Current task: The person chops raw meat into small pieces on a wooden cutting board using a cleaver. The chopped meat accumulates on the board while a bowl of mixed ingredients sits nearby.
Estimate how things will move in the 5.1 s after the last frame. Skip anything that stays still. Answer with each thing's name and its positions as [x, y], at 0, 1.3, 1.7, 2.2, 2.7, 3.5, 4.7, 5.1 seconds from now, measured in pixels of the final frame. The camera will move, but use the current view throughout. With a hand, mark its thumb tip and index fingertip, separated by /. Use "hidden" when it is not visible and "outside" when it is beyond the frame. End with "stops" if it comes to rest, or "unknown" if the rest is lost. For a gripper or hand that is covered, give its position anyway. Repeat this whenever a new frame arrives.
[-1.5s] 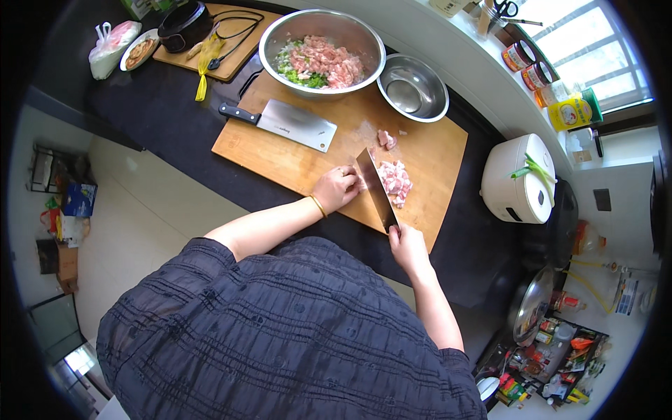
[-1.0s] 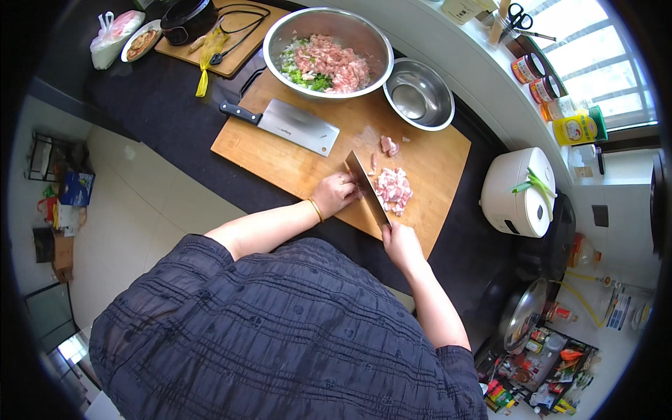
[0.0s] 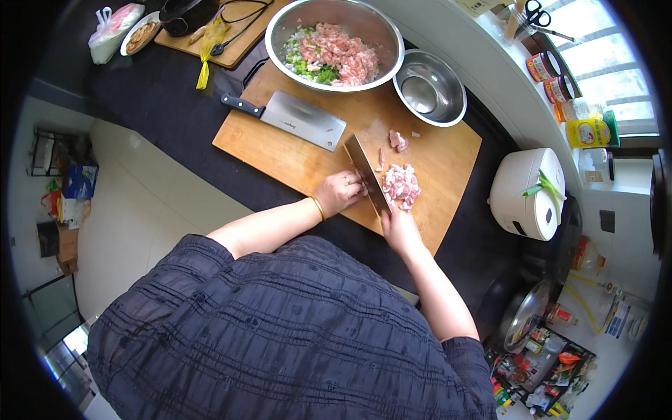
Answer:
dark-bladed cleaver with brown handle: [366, 174] [375, 194] [363, 178] [365, 178] [361, 166] [369, 193] [363, 180] [374, 185]
left hand: [360, 196]/[361, 189] [362, 195]/[358, 189] [362, 195]/[359, 190] [360, 195]/[359, 189] [361, 195]/[359, 191] [356, 193]/[353, 189] [350, 194]/[352, 190] [342, 186]/[344, 179]
right hand: [383, 213]/[386, 214] [391, 236]/[394, 239] [381, 216]/[386, 221] [380, 217]/[384, 220] [376, 207]/[380, 208] [388, 233]/[391, 237] [379, 217]/[383, 221] [386, 228]/[387, 231]

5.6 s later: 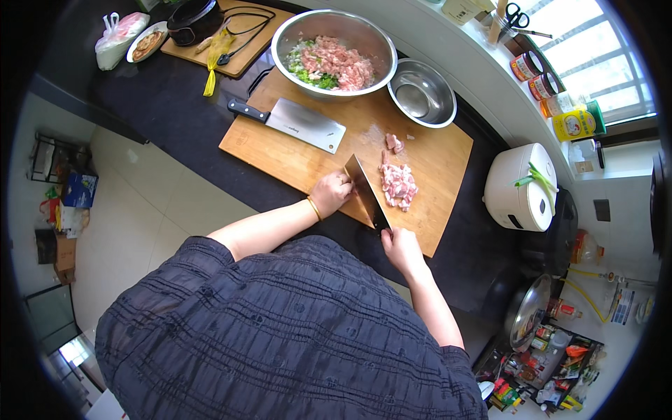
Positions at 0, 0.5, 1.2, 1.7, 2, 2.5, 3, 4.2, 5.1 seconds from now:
dark-bladed cleaver with brown handle: [366, 193] [359, 176] [371, 193] [424, 190] [424, 196] [381, 191] [382, 187] [383, 187] [365, 183]
chunk of raw pink meat: [394, 144] [394, 144] [394, 144] [398, 146] [399, 148] [355, 183] [356, 179] [345, 177] [344, 177]
left hand: [354, 192]/[351, 188] [350, 194]/[350, 188] [353, 191]/[353, 188] [392, 144]/[391, 139] [395, 152]/[394, 146] [351, 185]/[347, 173] [359, 179]/[355, 174] [344, 179]/[346, 164] [323, 184]/[317, 179]
right hand: [383, 232]/[386, 236] [372, 211]/[375, 217] [387, 229]/[388, 234] [414, 233]/[411, 235] [414, 238]/[409, 241] [389, 233]/[390, 240] [386, 228]/[386, 234] [388, 229]/[388, 236] [375, 221]/[377, 224]

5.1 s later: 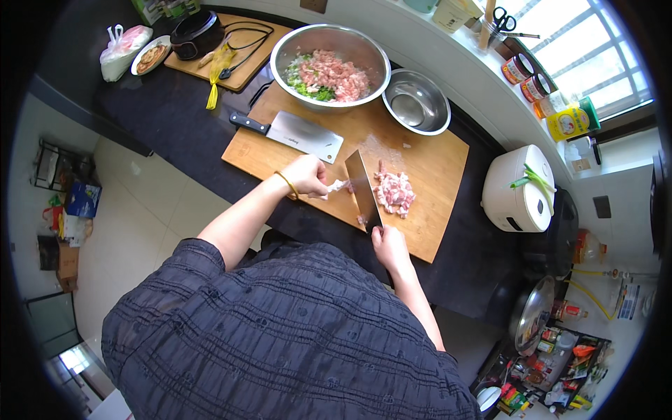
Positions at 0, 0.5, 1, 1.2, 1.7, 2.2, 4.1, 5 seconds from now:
dark-bladed cleaver with brown handle: [363, 191] [363, 182] [350, 183] [337, 190] [325, 190] [377, 179] [346, 188] [394, 193]
chunk of raw pink meat: [342, 186] [346, 179] [346, 174] [345, 175] [338, 175] [342, 175] [363, 175] [363, 175]
left hand: [322, 193]/[316, 188] [297, 197]/[292, 192] [300, 181]/[293, 174] [301, 182]/[293, 175] [288, 193]/[283, 191] [340, 175]/[339, 177] [326, 199]/[325, 195] [342, 158]/[339, 154]
right hand: [375, 228]/[377, 231] [375, 217]/[378, 222] [373, 221]/[374, 223] [361, 224]/[365, 228] [355, 219]/[360, 222] [391, 219]/[392, 220] [370, 221]/[377, 224] [395, 233]/[396, 239]

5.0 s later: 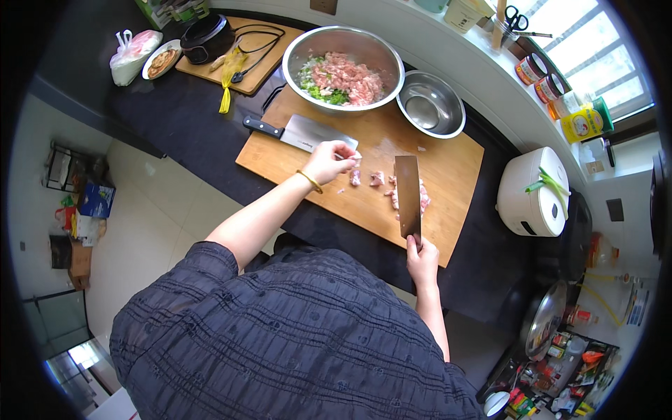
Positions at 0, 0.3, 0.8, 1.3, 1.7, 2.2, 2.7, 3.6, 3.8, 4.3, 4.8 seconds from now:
dark-bladed cleaver with brown handle: [408, 197] [415, 208] [414, 218] [416, 209] [428, 207] [401, 199] [390, 198] [383, 180] [374, 159] [382, 160] [388, 199]
chunk of raw pink meat: [377, 178] [377, 178] [377, 178] [375, 178] [385, 187] [371, 188] [376, 192] [379, 190] [377, 190] [377, 198] [374, 198]
white scrap of sinew: [356, 156] [400, 151] [421, 98] stops
left hand: [357, 161]/[354, 158] [401, 149]/[395, 146] [361, 169]/[357, 162] [369, 178]/[367, 171] [382, 187]/[377, 179] [369, 185]/[368, 178] [371, 197]/[374, 194] [372, 197]/[375, 191] [371, 196]/[374, 190] [370, 204]/[373, 199] [371, 203]/[371, 200]
right hand: [409, 237]/[410, 243] [412, 248]/[412, 256] [410, 258]/[410, 265] [412, 249]/[413, 258] [420, 247]/[418, 257] [407, 239]/[407, 246] [404, 235]/[404, 239] [396, 215]/[398, 217] [387, 199]/[391, 200] [391, 197]/[394, 197] [401, 239]/[404, 243]

